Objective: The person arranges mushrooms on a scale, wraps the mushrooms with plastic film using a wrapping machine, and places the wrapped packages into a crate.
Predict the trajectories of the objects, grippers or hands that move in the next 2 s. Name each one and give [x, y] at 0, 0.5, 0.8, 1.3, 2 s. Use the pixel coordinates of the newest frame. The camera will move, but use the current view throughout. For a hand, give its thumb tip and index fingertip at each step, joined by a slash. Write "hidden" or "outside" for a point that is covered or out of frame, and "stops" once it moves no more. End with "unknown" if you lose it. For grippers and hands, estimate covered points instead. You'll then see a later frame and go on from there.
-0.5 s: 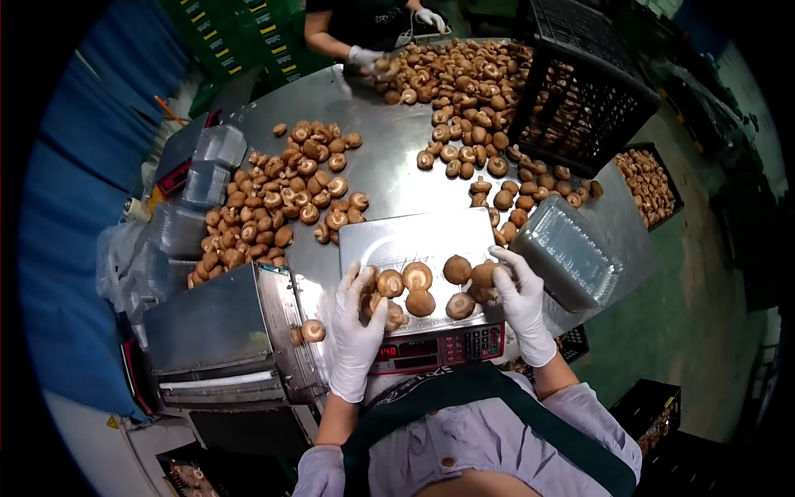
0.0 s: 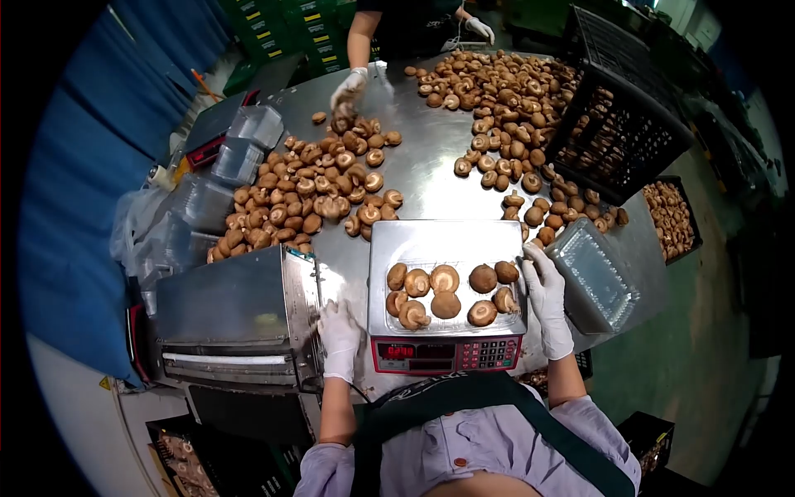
round brown shiitake mushroom: [342, 312] [343, 305] [459, 284] [470, 293] [470, 293]
left hand: [350, 317]/[344, 300] [341, 307]/[341, 288] [446, 294]/[452, 272] [406, 277]/[406, 256] [367, 262]/[362, 244]
right hand: [520, 267]/[525, 248] [510, 271]/[509, 257] [515, 267]/[515, 253] [522, 271]/[526, 250] [538, 270]/[536, 259]

